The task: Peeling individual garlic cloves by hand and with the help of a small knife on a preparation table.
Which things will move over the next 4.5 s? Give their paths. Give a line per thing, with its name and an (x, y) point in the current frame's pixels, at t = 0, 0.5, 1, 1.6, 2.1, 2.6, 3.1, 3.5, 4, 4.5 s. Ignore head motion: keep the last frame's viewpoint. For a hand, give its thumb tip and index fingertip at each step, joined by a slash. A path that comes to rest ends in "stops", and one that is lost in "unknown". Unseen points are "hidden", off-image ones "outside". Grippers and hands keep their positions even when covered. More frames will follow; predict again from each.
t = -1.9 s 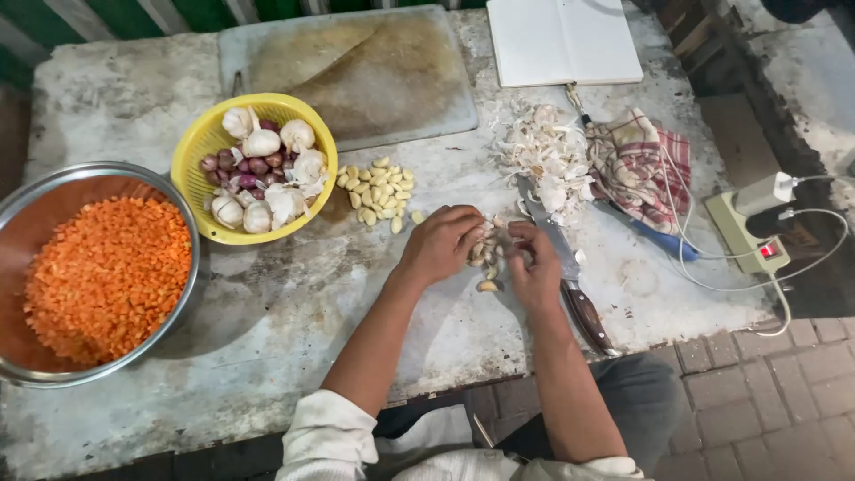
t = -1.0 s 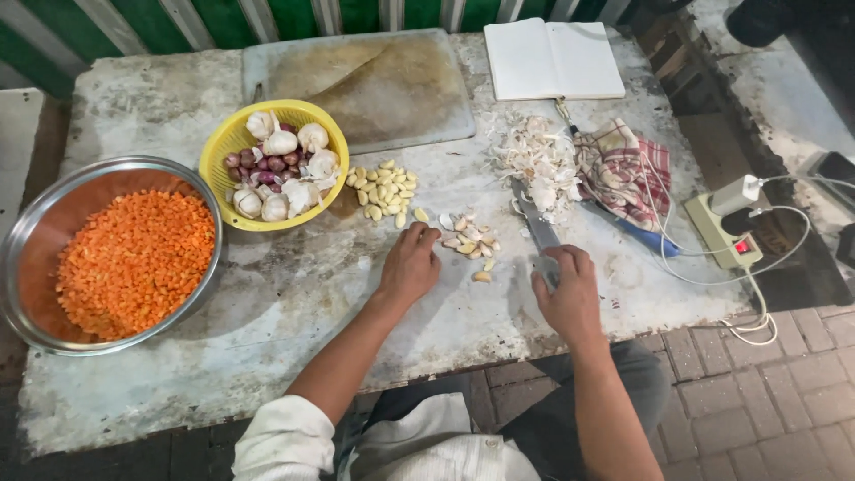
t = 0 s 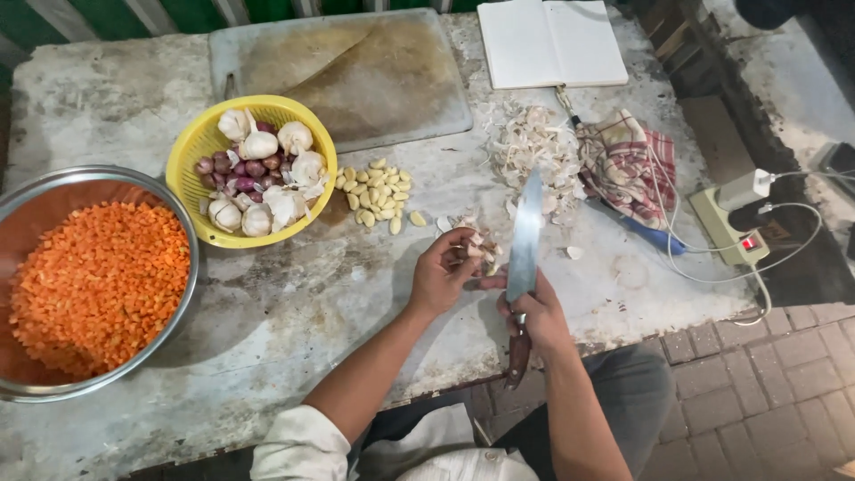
knife with brown wooden handle: (522, 277) (506, 285) (502, 285) (501, 286) (501, 286) (508, 283) (506, 277) (503, 278) (508, 277) (554, 240)
garlic clove: (474, 250) (486, 260) (486, 264) (489, 263) (490, 265) (495, 261) (489, 254) (490, 256) (466, 243) (466, 237)
left hand: (475, 260)/(472, 235) (486, 262)/(484, 252) (485, 264)/(486, 257) (488, 262)/(495, 264) (492, 263)/(487, 275) (495, 266)/(491, 263) (482, 256)/(484, 250) (486, 256)/(489, 247) (457, 236)/(467, 232) (461, 238)/(462, 228)
right hand: (511, 306)/(503, 272) (508, 291)/(494, 260) (507, 287)/(495, 261) (507, 285)/(495, 263) (507, 285)/(496, 263) (517, 275)/(501, 258) (518, 274)/(492, 295) (516, 274)/(492, 271) (520, 275)/(498, 278) (565, 233)/(542, 229)

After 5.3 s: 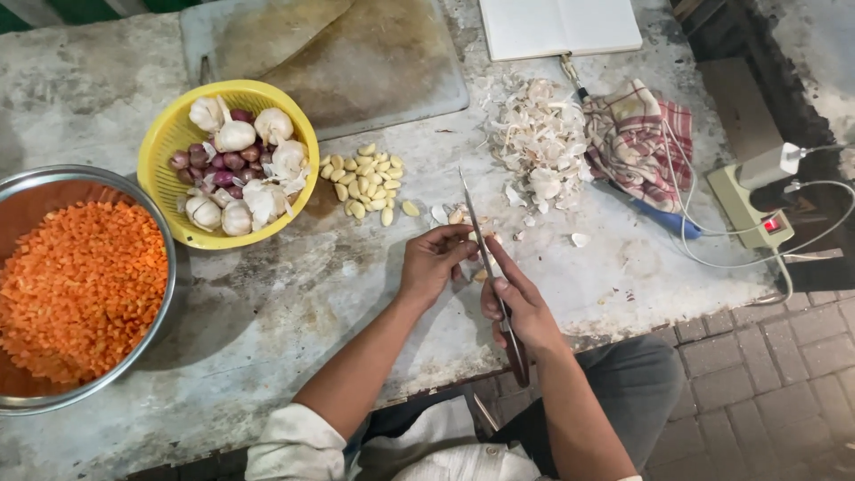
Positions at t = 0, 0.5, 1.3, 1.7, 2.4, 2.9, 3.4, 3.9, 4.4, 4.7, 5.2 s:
left hand: (475, 246)/(470, 230) (477, 248)/(470, 234) (463, 240)/(471, 234) (466, 241)/(469, 235) (466, 238)/(466, 233) (467, 241)/(465, 241) (464, 241)/(459, 248) (474, 245)/(474, 233) stops
right hand: (497, 279)/(490, 241) (494, 276)/(485, 248) (503, 272)/(483, 243) (501, 274)/(484, 243) (504, 277)/(485, 244) (495, 285)/(482, 250) (496, 281)/(482, 254) (507, 274)/(480, 248) (506, 270)/(490, 240) (508, 271)/(490, 241) (514, 268)/(500, 239)

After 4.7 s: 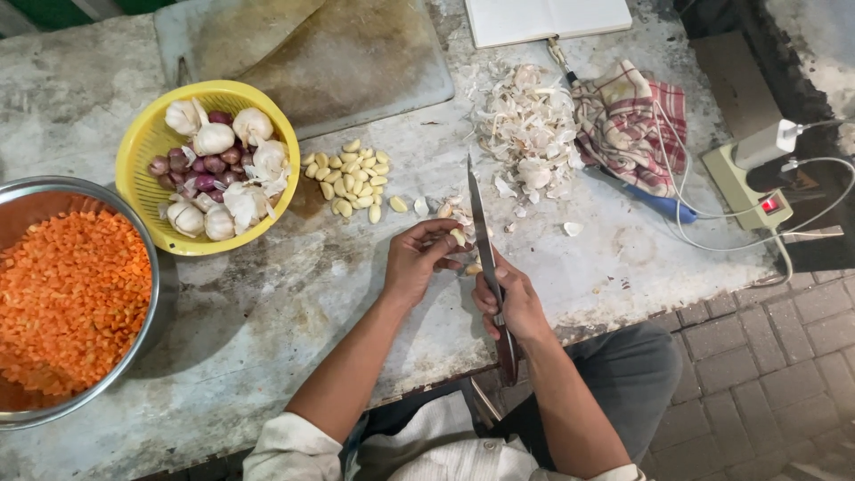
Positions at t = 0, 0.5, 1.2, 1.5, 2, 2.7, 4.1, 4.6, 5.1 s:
knife with brown wooden handle: (489, 270) (494, 267) (510, 256) (518, 255) (510, 258) (486, 271) (489, 273) (493, 267) (492, 264)
garlic clove: (458, 237) (457, 235) (392, 207) (367, 219) (332, 236) stops
garlic clove: hidden hidden hidden hidden hidden (459, 240) (475, 243) (478, 245) (473, 238)
left hand: (455, 239)/(454, 224) (457, 238)/(455, 224) (391, 210)/(393, 201) (353, 208)/(353, 195) (440, 240)/(448, 231) (461, 242)/(460, 233) (470, 249)/(472, 248) (472, 249)/(478, 249) (462, 239)/(466, 234)
right hand: (495, 266)/(478, 235) (501, 263)/(488, 232) (523, 253)/(500, 239) (537, 248)/(507, 252) (521, 253)/(518, 224) (496, 269)/(473, 247) (496, 274)/(484, 243) (504, 261)/(485, 238) (504, 260)/(482, 241)

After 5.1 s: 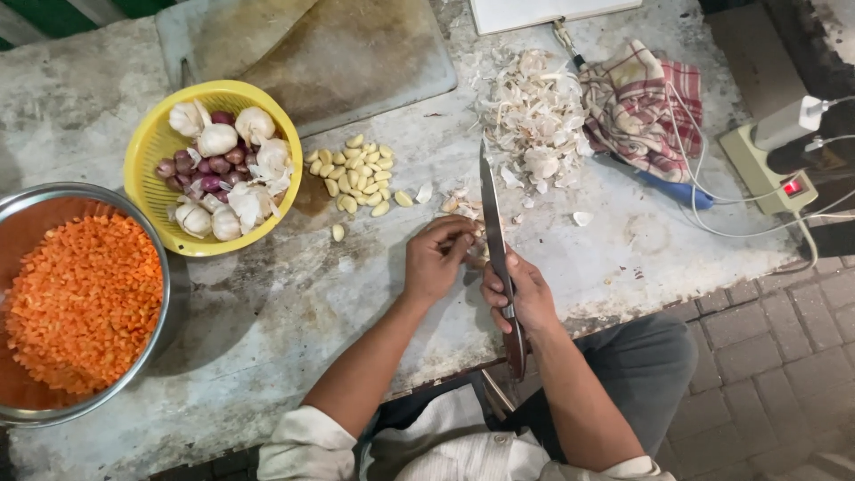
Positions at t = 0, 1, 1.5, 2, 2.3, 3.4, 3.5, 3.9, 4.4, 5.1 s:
knife with brown wooden handle: (498, 257) (506, 254) (521, 251) (495, 260) (484, 267) (484, 266) (486, 266) (490, 263) (492, 262) (482, 267)
garlic clove: (478, 231) (458, 225) (459, 224) (466, 230) stops
left hand: (467, 233)/(471, 227) (450, 224)/(458, 212) (451, 225)/(456, 210) (460, 230)/(464, 218) (460, 230)/(463, 217) (457, 231)/(461, 219) (460, 231)/(463, 219) (462, 233)/(454, 213) (460, 233)/(456, 220) (460, 232)/(451, 225)
right hand: (510, 253)/(488, 234) (517, 250)/(494, 233) (540, 243)/(504, 238) (510, 258)/(495, 240) (494, 264)/(479, 235) (495, 261)/(477, 235) (495, 260)/(479, 234) (500, 258)/(484, 231) (501, 257)/(486, 227) (489, 267)/(476, 235)

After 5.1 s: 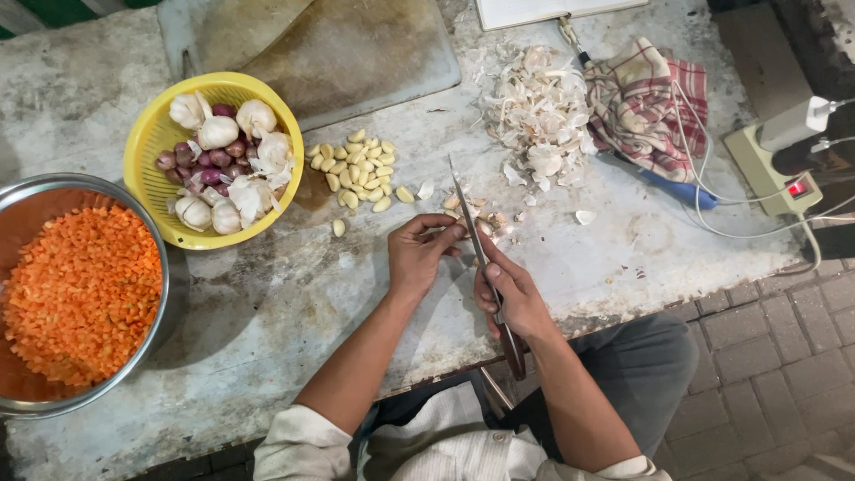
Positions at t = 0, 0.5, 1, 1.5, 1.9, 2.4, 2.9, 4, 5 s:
knife with brown wooden handle: (484, 265) (486, 264) (487, 262) (496, 256) (492, 258) (486, 262) (496, 260) (522, 255) (501, 258)
garlic clove: (464, 228) (464, 229) (466, 229) (462, 226) (470, 228) (470, 233) (470, 231) hidden (360, 212)
left hand: (462, 229)/(453, 222) (461, 228)/(454, 220) (463, 229)/(456, 215) (458, 227)/(451, 218) (467, 231)/(460, 223) (466, 230)/(459, 223) (466, 233)/(465, 221) (368, 195)/(372, 187) (474, 232)/(478, 224)
right hand: (491, 265)/(478, 232) (496, 260)/(478, 234) (496, 259)/(480, 232) (506, 252)/(492, 225) (503, 259)/(489, 228) (494, 259)/(478, 231) (507, 255)/(481, 230) (538, 239)/(521, 225) (512, 252)/(495, 231)

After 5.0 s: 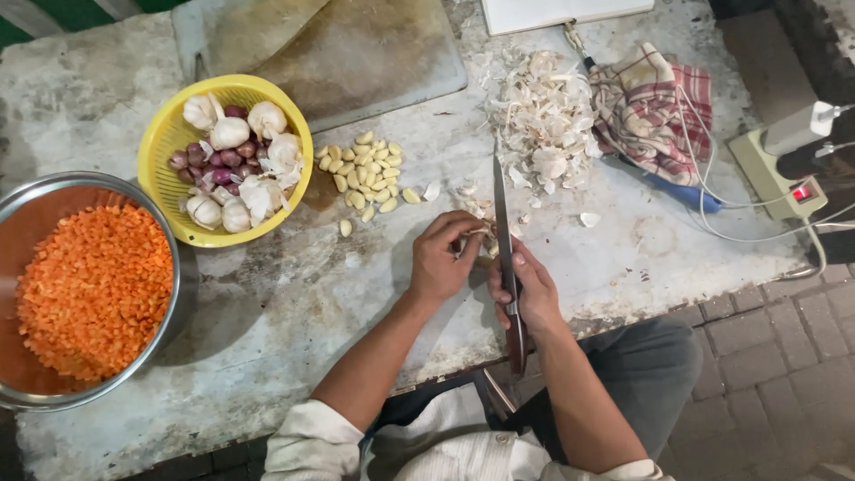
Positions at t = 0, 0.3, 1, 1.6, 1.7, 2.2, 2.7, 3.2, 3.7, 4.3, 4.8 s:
garlic clove: (484, 231) (484, 232) (483, 232) (487, 233) (488, 233) (488, 233) (484, 228) (465, 219) (474, 225) (481, 227) (478, 231)
left hand: (480, 232)/(484, 225) (485, 234)/(485, 225) (483, 234)/(483, 227) (493, 237)/(495, 240) (492, 235)/(493, 239) (480, 237)/(483, 230) (478, 233)/(478, 223) (455, 219)/(465, 207) (472, 230)/(475, 213) (479, 235)/(476, 217) (478, 236)/(474, 225)
right hand: (517, 253)/(500, 233) (514, 255)/(493, 236) (510, 255)/(493, 233) (513, 252)/(493, 229) (513, 251)/(496, 230) (516, 247)/(495, 233) (518, 247)/(496, 236) (534, 241)/(501, 265) (533, 244)/(529, 223) (511, 258)/(498, 226) (500, 264)/(488, 232)

